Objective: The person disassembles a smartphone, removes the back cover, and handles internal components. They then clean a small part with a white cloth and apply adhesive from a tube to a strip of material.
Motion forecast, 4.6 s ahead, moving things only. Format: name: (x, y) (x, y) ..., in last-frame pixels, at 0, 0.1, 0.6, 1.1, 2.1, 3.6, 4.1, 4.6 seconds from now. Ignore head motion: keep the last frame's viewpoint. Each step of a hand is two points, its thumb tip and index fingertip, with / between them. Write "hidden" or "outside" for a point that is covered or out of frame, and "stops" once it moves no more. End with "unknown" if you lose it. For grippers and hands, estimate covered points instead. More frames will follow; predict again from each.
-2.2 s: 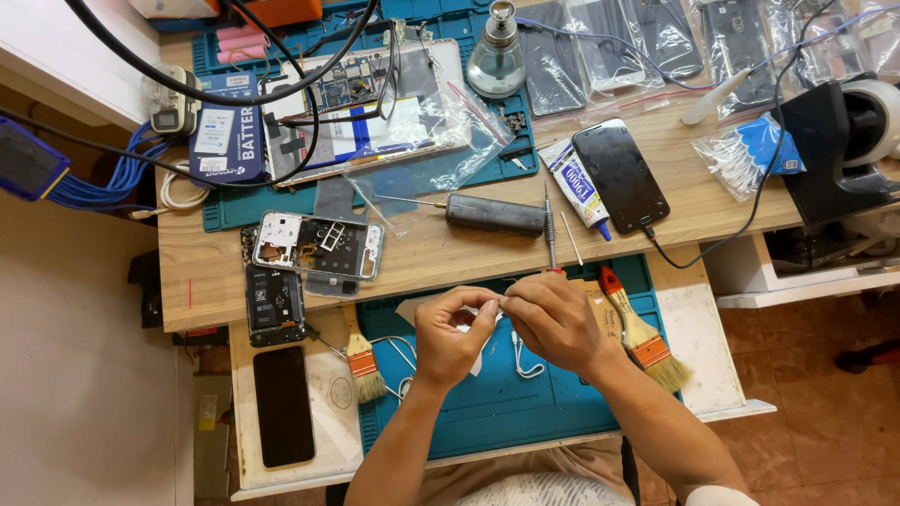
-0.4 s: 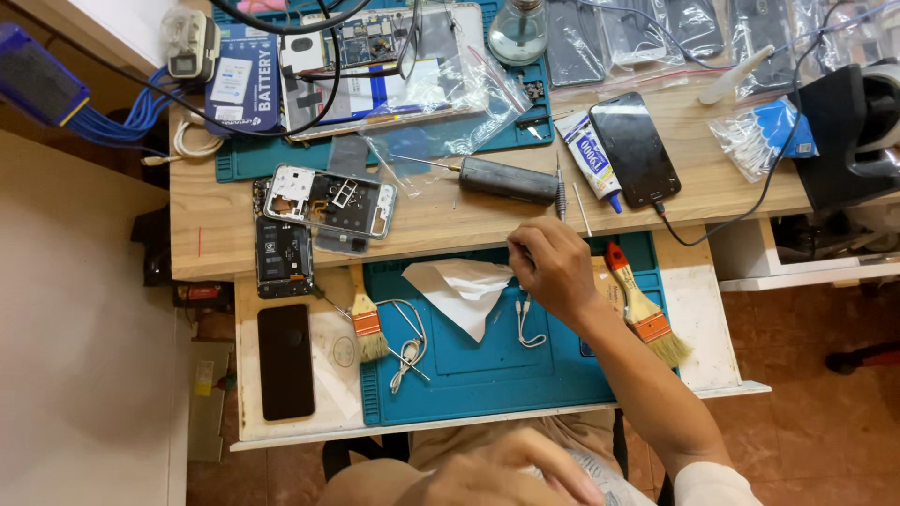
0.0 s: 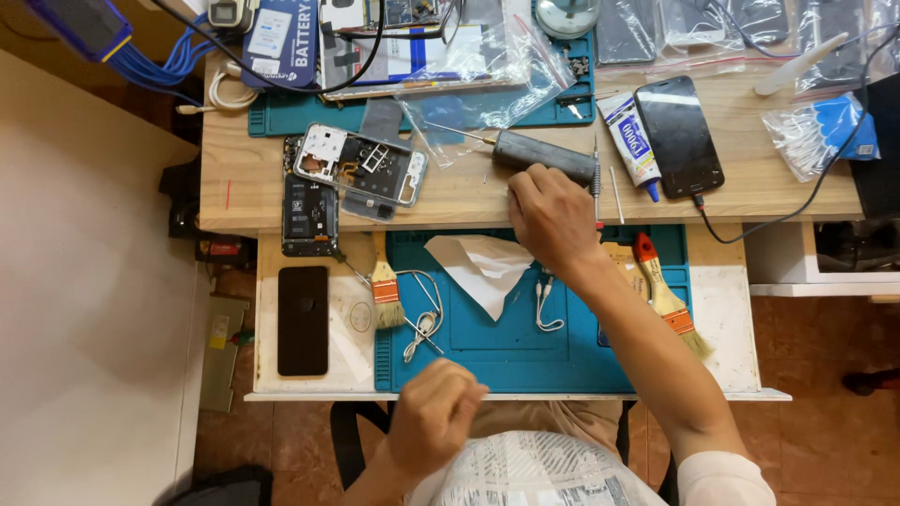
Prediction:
beige and white paper strip: hidden hidden hidden hidden (358, 334) (465, 332) (500, 329) (521, 265)
clear plastic film with print: (354, 329) (354, 329) (354, 329) (354, 329) (352, 318) (444, 307) (472, 293) (476, 296)
black smartphone: (302, 320) (302, 320) (302, 320) (302, 320) (312, 327) (319, 321) (318, 330) (318, 330)
left hand: (481, 394)/(470, 408) (403, 363)/(402, 357) (361, 390)/(349, 362) (355, 375)/(355, 355) (358, 369)/(326, 326) (340, 365)/(281, 330) (481, 310)/(455, 246) (438, 307)/(421, 279)
right hand: (515, 195)/(521, 203) (511, 189)/(520, 203) (494, 240)/(504, 242) (398, 383)/(406, 385) (364, 358)/(359, 351) (511, 294)/(492, 286) (541, 307)/(532, 303) (591, 275)/(592, 266)

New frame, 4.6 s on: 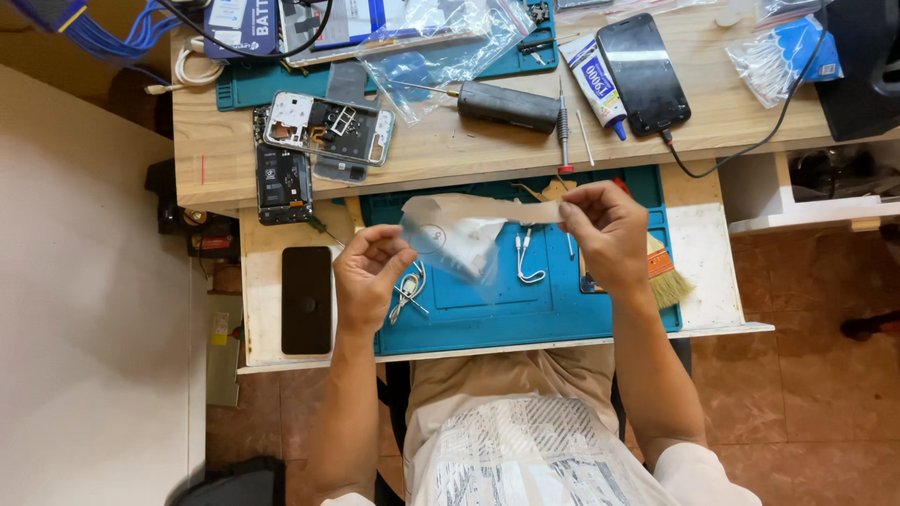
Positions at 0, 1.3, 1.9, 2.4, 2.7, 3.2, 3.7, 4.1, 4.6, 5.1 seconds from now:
beige and white paper strip: (495, 211) (518, 306) (411, 290) (352, 298) (349, 301) (338, 303) (352, 300) (363, 296) (381, 293) (407, 291)
clear plastic film with print: (457, 253) (442, 272) (442, 272) (442, 272) (437, 254) (400, 292) (418, 328) stops
white cloth: (457, 235) (457, 235) (457, 235) (457, 235) (455, 218) (426, 270) (411, 268) (402, 263) stops
large paintbrush with red-tipped handle: (657, 263) (657, 263) (657, 263) (657, 263) (657, 263) (657, 263) (657, 263) (657, 263) (651, 247) (494, 295)
left hand: (417, 260)/(399, 234) (497, 324)/(504, 320) (402, 299)/(410, 295) (342, 312)/(353, 304) (338, 312)/(350, 304) (328, 315)/(339, 307) (344, 312)/(354, 304) (360, 310)/(368, 300) (379, 306)/(386, 300) (408, 302)/(412, 300)
right hand: (564, 214)/(564, 205) (549, 319)/(549, 317) (637, 282)/(657, 244) (442, 313)/(433, 225) (459, 287)/(451, 250) (438, 306)/(421, 305) (435, 309)/(437, 266) (627, 263)/(658, 231) (638, 277)/(660, 244) (494, 326)/(497, 300)

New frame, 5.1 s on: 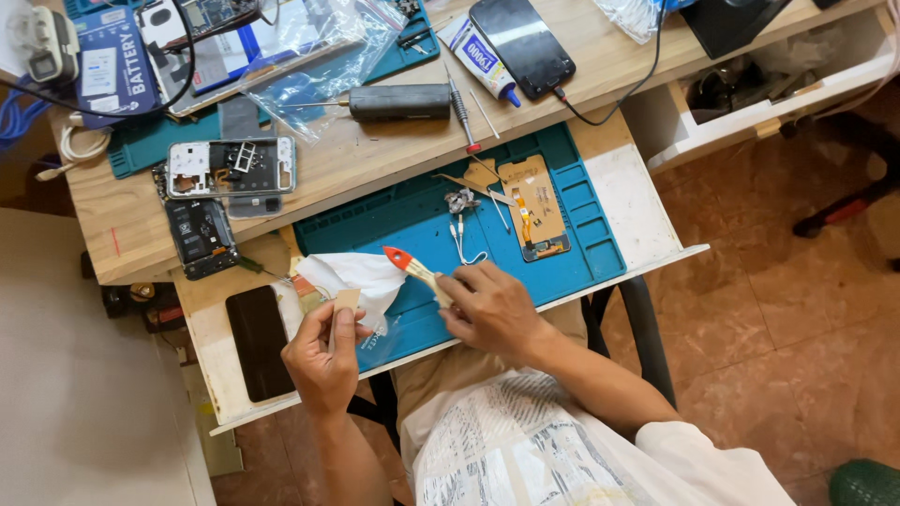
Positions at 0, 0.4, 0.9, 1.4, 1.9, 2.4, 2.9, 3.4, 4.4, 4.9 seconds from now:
beige and white paper strip: (343, 305) (349, 305) (346, 308) (353, 288) (399, 217) (408, 226) (401, 230) (408, 244) (383, 233) (394, 234)
left hand: (346, 316)/(351, 313) (349, 316)/(352, 309) (349, 322)/(350, 313) (356, 297)/(357, 287) (406, 230)/(414, 208) (414, 235)/(423, 221) (408, 235)/(419, 227) (403, 242)/(414, 237) (389, 230)/(399, 222) (398, 232)/(407, 225)
right hand: (445, 316)/(439, 290) (509, 267)/(537, 215) (528, 257)/(538, 215) (491, 265)/(492, 270) (422, 208)/(410, 195) (428, 217)/(421, 209) (422, 222)/(421, 214) (429, 249)/(438, 234) (393, 130)/(371, 91) (394, 119)/(365, 82)

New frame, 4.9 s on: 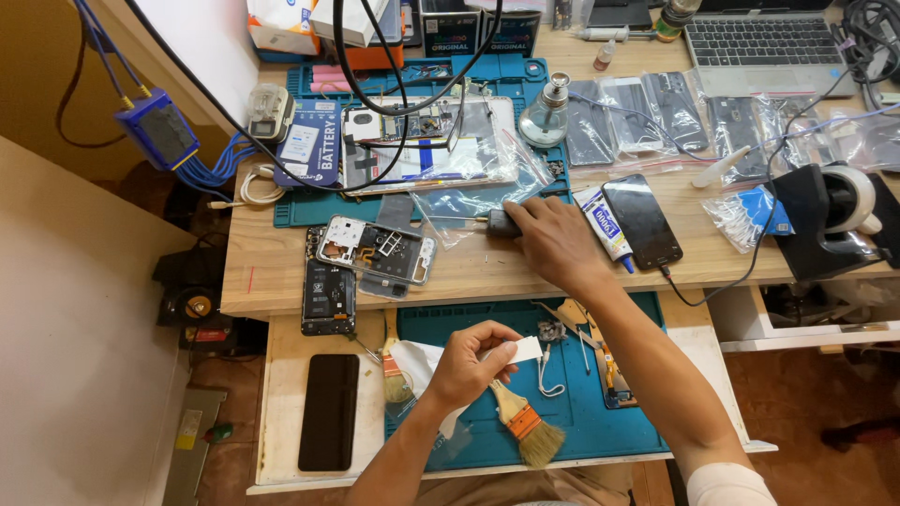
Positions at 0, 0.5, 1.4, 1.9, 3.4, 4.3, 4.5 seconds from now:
beige and white paper strip: (510, 353) (510, 352) (500, 321) (500, 318) (484, 314) (345, 338) (345, 339)
left hand: (517, 353)/(522, 348) (516, 354)/(522, 346) (496, 325)/(499, 317) (495, 323)/(499, 315) (484, 323)/(485, 310) (328, 326)/(323, 310) (324, 322)/(324, 307)
right hand: (521, 248)/(510, 215) (516, 248)/(505, 208) (671, 272)/(664, 297) (645, 292)/(650, 323) (578, 349)/(579, 340) (508, 392)/(503, 365) (429, 442)/(426, 361)

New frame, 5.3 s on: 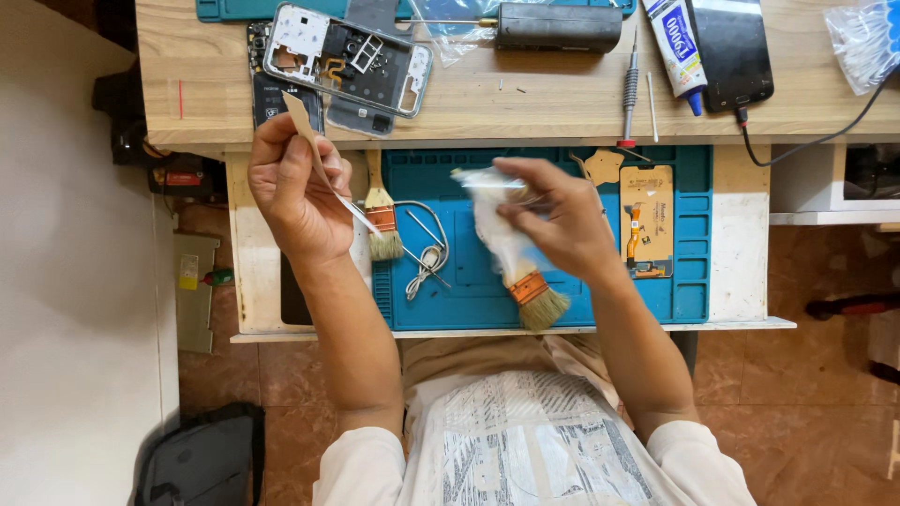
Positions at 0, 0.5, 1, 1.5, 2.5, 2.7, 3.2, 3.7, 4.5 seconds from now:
beige and white paper strip: (323, 169) (329, 168) (363, 175) (371, 172) (403, 179) (418, 168) (421, 171) (424, 180) (433, 176)
clear plastic film with print: (495, 211) (519, 204) (457, 261) stops
white cloth: (495, 214) (509, 212) (466, 220) stops
left hand: (300, 148)/(293, 131) (308, 147)/(300, 127) (341, 142)/(335, 127) (353, 146)/(347, 130) (399, 152)/(398, 134) (421, 158)/(423, 140) (425, 159)/(431, 145) (425, 161)/(429, 144) (431, 164)/(432, 145)
right hand: (505, 218)/(498, 172) (521, 211)/(520, 165) (498, 240)/(503, 176) (719, 101)/(765, 62) (630, 91)/(651, 35) (562, 85)/(566, 12) (448, 53)/(455, 1) (456, 43)/(477, 11) (761, 91)/(739, 95)

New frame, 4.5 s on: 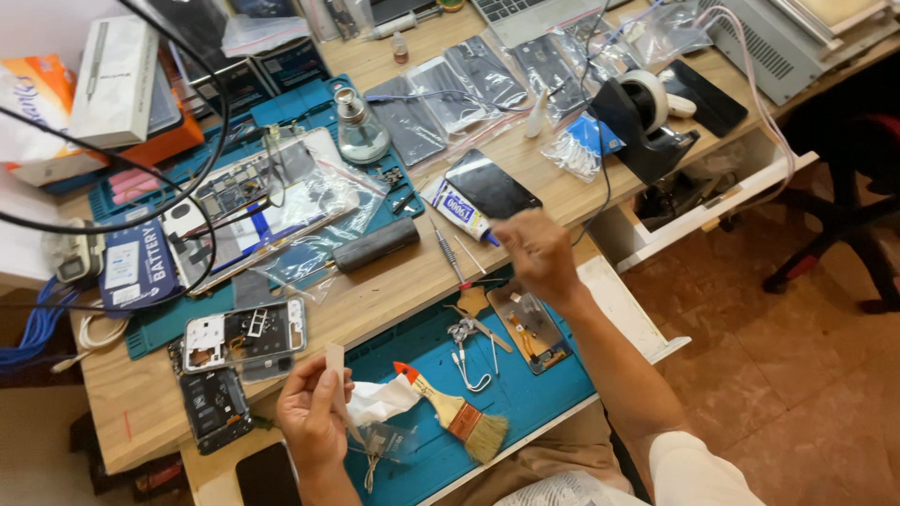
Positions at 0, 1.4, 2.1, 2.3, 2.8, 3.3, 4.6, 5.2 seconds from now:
beige and white paper strip: (339, 387) (346, 388) (372, 398) (364, 401) (326, 424) (339, 426) (361, 429) (370, 434)
black tape dispenser: (640, 126) (622, 134) (604, 153) stops
left hand: (332, 380)/(329, 364) (339, 375)/(333, 363) (369, 390)/(369, 376) (364, 393)/(357, 378) (322, 391)/(279, 368) (315, 386)/(309, 376) (343, 381)/(336, 383) (352, 380)/(345, 383)
right hand: (497, 239)/(493, 242) (633, 180)/(672, 152) (478, 293)/(477, 279) (448, 308)/(444, 306) (478, 276)/(480, 284) (503, 263)/(496, 268) (491, 285)/(515, 298) (482, 319)/(498, 323)

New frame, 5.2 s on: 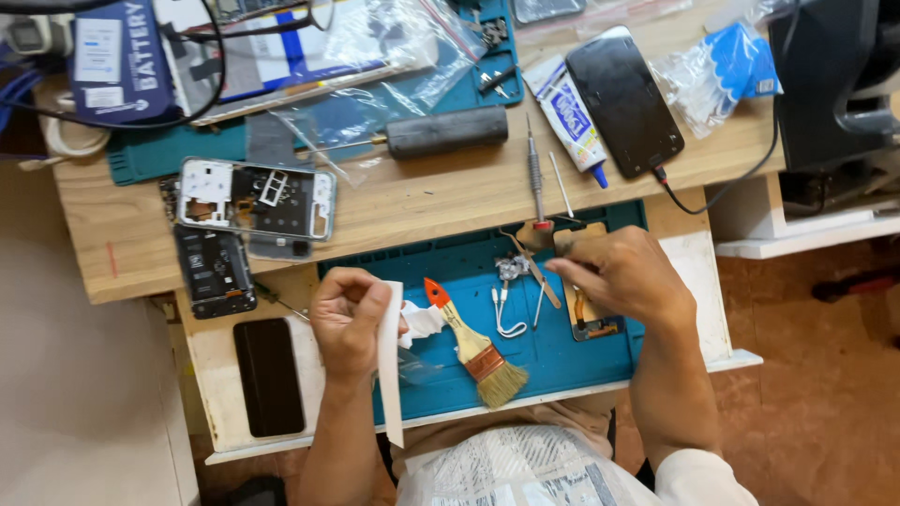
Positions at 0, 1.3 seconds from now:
beige and white paper strip: (390, 360) (406, 368)
left hand: (382, 294)/(372, 293) (403, 304)/(399, 306)
right hand: (555, 270)/(569, 279) (522, 241)/(523, 234)

